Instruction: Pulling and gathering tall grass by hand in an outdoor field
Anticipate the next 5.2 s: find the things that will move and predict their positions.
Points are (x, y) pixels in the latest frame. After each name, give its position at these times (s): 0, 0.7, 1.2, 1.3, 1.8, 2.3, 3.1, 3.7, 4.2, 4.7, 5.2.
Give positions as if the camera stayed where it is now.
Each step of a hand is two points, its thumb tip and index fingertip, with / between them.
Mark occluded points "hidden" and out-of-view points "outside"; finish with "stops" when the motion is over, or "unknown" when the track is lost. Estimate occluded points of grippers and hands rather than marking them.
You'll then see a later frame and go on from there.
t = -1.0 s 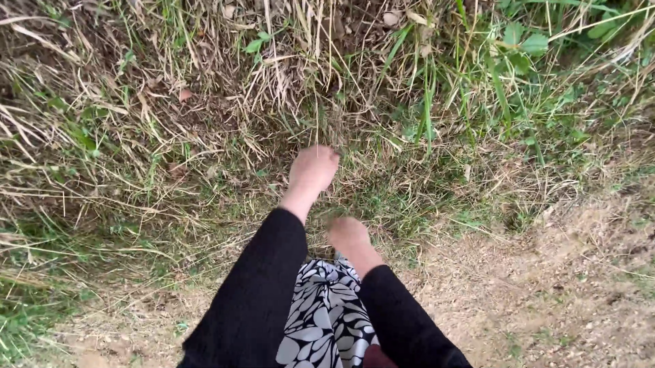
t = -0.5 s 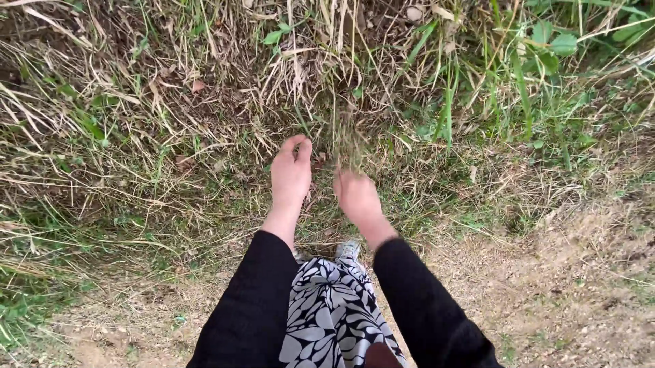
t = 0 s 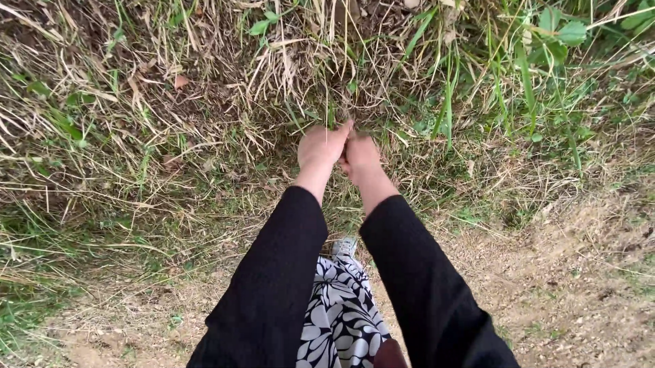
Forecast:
tuft of dry and green grass: (343, 118) (345, 206) hidden hidden hidden hidden hidden hidden hidden hidden hidden
handful of green grass and leaves: hidden hidden hidden hidden (509, 73) (510, 61) (445, 170) hidden hidden hidden hidden
bunch of dry stalks and weeds: hidden hidden hidden hidden hidden hidden hidden outside (476, 13) (461, 17) (423, 158)
left hand: (350, 124)/(333, 142) (336, 236)/(324, 229) (371, 177)/(365, 176) (395, 152)/(385, 150) (405, 127)/(394, 138) (354, 225)/(341, 234) (472, 72)/(475, 97) (300, 259)/(296, 275) (420, 33)/outside (373, 2)/outside (360, 4)/outside
right hand: (348, 126)/(339, 147) (392, 156)/(438, 135) (387, 204)/(387, 211) (380, 227)/(389, 212) (422, 206)/(432, 186) (485, 77)/(501, 73) (433, 205)/(437, 203) (467, 62)/outside (458, 32)/(440, 40) (490, 7)/(449, 53) (429, 192)/(418, 201)

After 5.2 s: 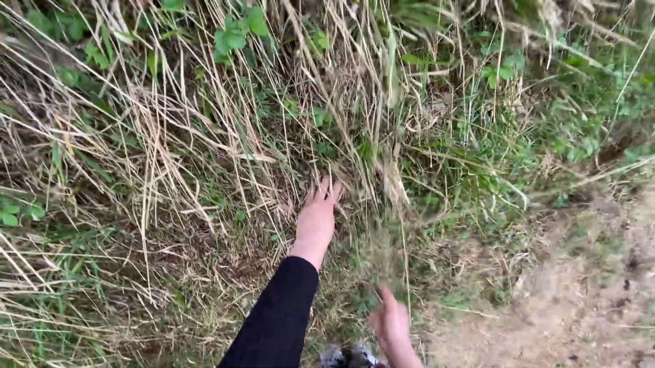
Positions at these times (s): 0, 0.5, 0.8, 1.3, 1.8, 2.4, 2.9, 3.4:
clump of mixed grass: hidden (369, 146) (355, 148) (394, 239) hidden hidden hidden hidden
tuft of leafy grass: hidden hidden hidden hidden (414, 195) (410, 212) (444, 278) hidden
left hand: (311, 216)/(339, 182) (323, 213)/(337, 184) (329, 206)/(337, 190) (322, 212)/(336, 183) (317, 217)/(334, 184) (317, 217)/(335, 186) (387, 240)/(386, 228) (365, 216)/(371, 206)
right hand: (385, 292)/(379, 299) (371, 172)/(383, 135) (362, 144)/(352, 149) (411, 237)/(397, 250) (405, 205)/(411, 199) (433, 216)/(432, 234) (439, 300)/(449, 291) (375, 220)/(379, 221)

